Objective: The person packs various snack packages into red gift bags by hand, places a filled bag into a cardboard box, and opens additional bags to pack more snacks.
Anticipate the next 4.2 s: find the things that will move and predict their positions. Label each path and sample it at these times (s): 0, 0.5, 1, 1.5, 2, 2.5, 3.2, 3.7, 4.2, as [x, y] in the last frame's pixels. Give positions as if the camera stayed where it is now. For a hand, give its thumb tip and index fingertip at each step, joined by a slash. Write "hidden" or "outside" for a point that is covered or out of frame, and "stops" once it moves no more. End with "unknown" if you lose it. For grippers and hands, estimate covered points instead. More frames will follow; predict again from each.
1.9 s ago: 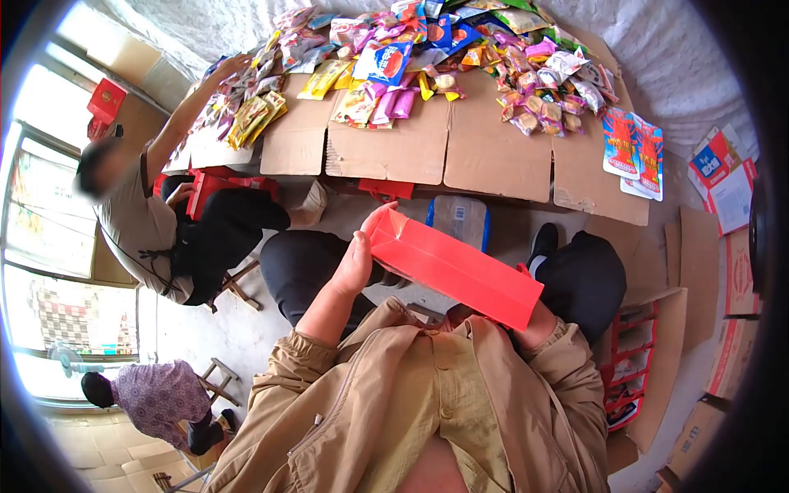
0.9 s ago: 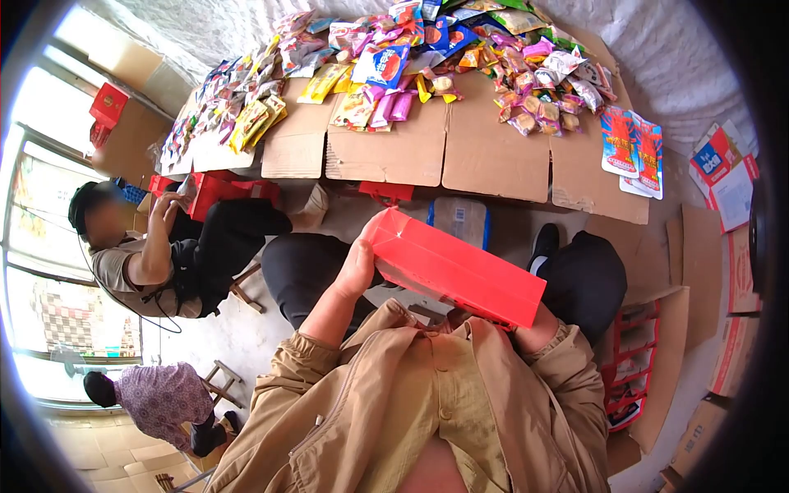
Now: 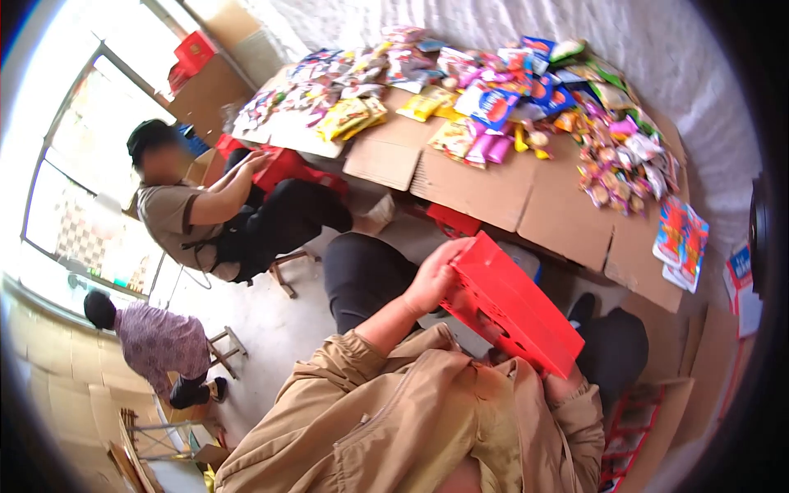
red gift bag: [513, 306] [476, 311] [469, 309] [470, 308] [474, 308] [468, 284] [476, 268] [508, 278] [509, 272]
left hand: [449, 268]/[471, 240] [431, 276]/[442, 239] [425, 283]/[435, 237] [426, 285]/[435, 239] [428, 285]/[438, 238] [392, 254]/[413, 230] [394, 248]/[397, 245] [468, 286]/[477, 268] [475, 279]/[474, 251]
right hand: [567, 322]/[529, 312] [538, 320]/[492, 318] [537, 314]/[494, 309] [526, 304]/[486, 296] [516, 289]/[480, 278] [524, 279]/[493, 265] [515, 300]/[515, 295] [518, 304]/[517, 303] [524, 293]/[523, 293]

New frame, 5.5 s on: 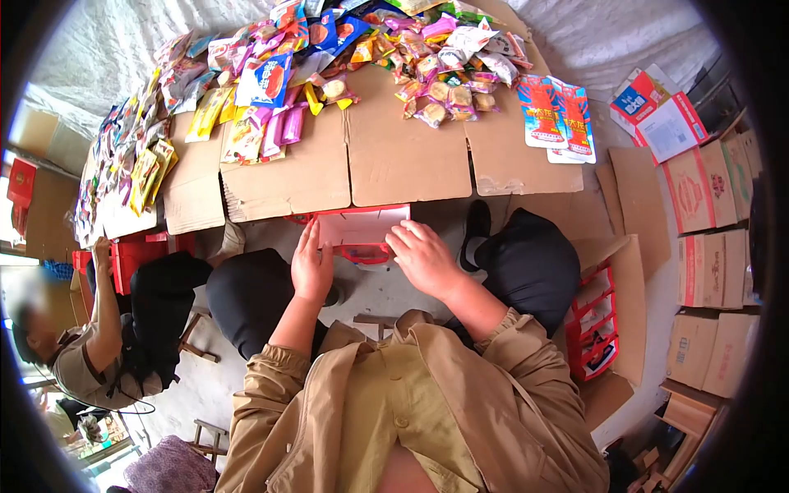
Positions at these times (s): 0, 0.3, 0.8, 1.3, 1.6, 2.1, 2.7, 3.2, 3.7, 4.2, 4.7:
round pastry in pink wrapper: [432, 115] [432, 115] [432, 115] [432, 115] [432, 115] [432, 115] [409, 165] [367, 223] [356, 228] stops
right hand: [398, 255]/[392, 239] [397, 255]/[392, 233] [392, 255]/[386, 227] [389, 247]/[384, 219] [419, 180]/[428, 133] [420, 146]/[431, 107] [404, 176]/[400, 151] [367, 237]/[366, 218] [398, 135]/[412, 94] [395, 107]/[405, 74] [405, 96]/[409, 64]

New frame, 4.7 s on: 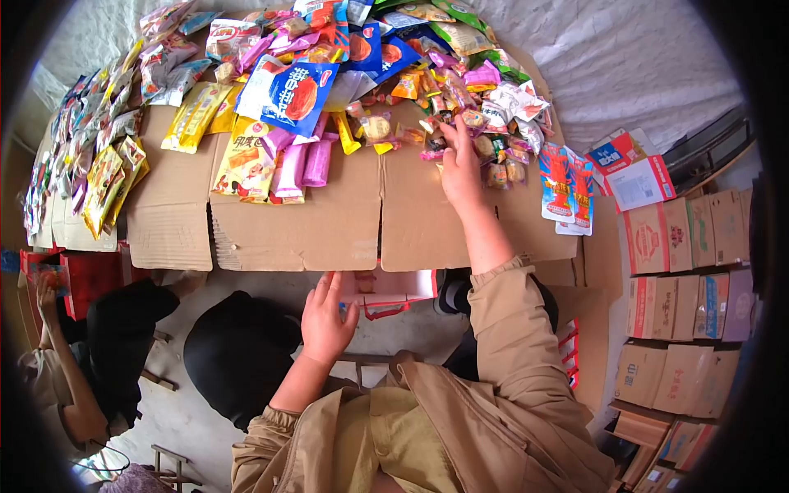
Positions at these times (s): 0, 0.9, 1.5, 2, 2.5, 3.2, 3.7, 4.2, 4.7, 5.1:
red gift bag: [388, 288] [389, 287] [369, 294] [368, 289] [371, 294] [370, 296] [388, 290] [393, 289] stops
small wrapped candies: [434, 145] [432, 161] [357, 297] [353, 297] [350, 297] [350, 297] hidden hidden hidden hidden
pair of pink snack packets: [304, 165] [304, 165] [304, 165] [304, 165] [305, 162] [372, 223] [366, 281] stops
right hand: [445, 150]/[456, 116] [433, 167]/[439, 144] [371, 306]/[364, 295] [367, 312]/[361, 298] [301, 235]/[271, 193] [363, 272]/[346, 248] [384, 324]/[374, 303] [388, 318]/[382, 305] [555, 232]/[553, 228] [558, 225]/[563, 206]

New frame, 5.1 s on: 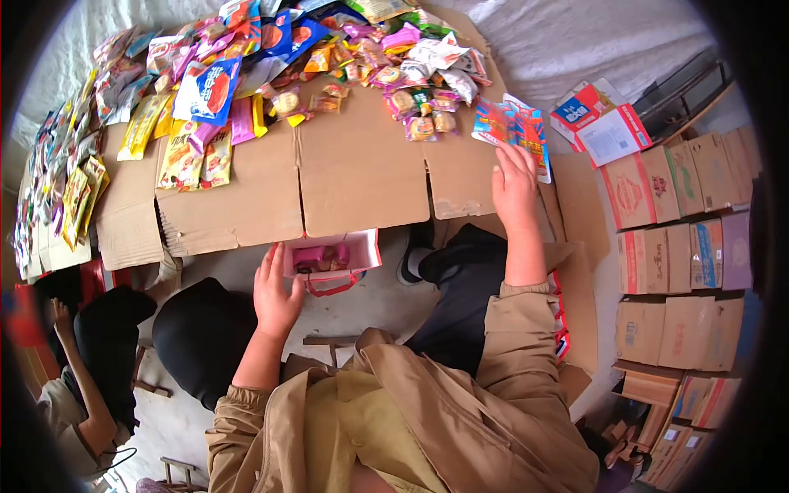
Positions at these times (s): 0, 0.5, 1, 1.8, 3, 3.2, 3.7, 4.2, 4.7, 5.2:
blue and red lobster snack packet: [496, 126] [384, 222] [321, 268] [335, 255] stops
blue and red lobster snack packets: [531, 139] [531, 139] [531, 139] [521, 137] [478, 129] [480, 131] [488, 132] stops
small white snack packet: [435, 53] [435, 53] [435, 53] [435, 53] [435, 53] [435, 53] [435, 53] [440, 53] [420, 66] [323, 252]
left hand: [297, 279]/[279, 241] [294, 286]/[279, 248] [301, 286]/[282, 250] [298, 287]/[283, 251] [294, 291]/[282, 263] [295, 296]/[281, 262] [310, 308]/[297, 269] [319, 317]/[311, 281] [318, 309]/[312, 279] [319, 306]/[313, 281]
right hand: [500, 170]/[501, 149] [448, 207]/[444, 198] [344, 277]/[328, 272] [510, 160]/[532, 138] [482, 149]/[505, 131] [477, 154]/[502, 129] [479, 155]/[493, 126] [434, 89]/[452, 66] [419, 98]/[427, 73] [352, 254]/[347, 251]

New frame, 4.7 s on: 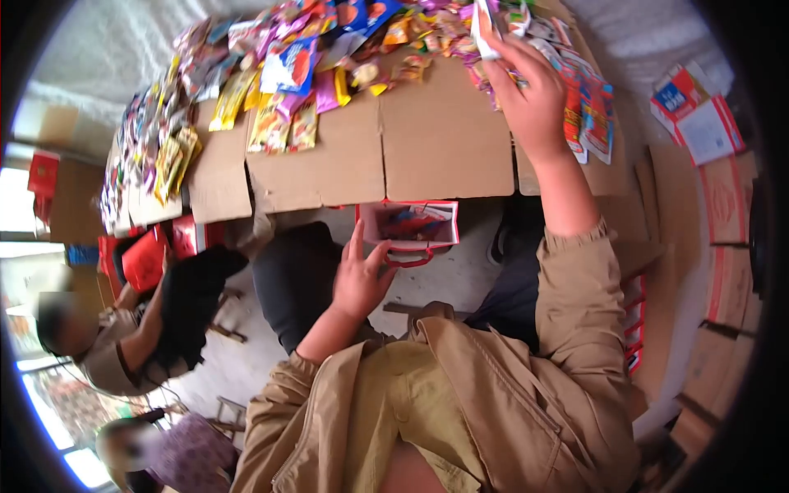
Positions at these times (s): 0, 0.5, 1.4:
small white snack packet: [486, 31] [396, 215] [408, 225]
right hand: [484, 62]/[489, 36] [424, 219]/[417, 215] [423, 180]/[414, 172]

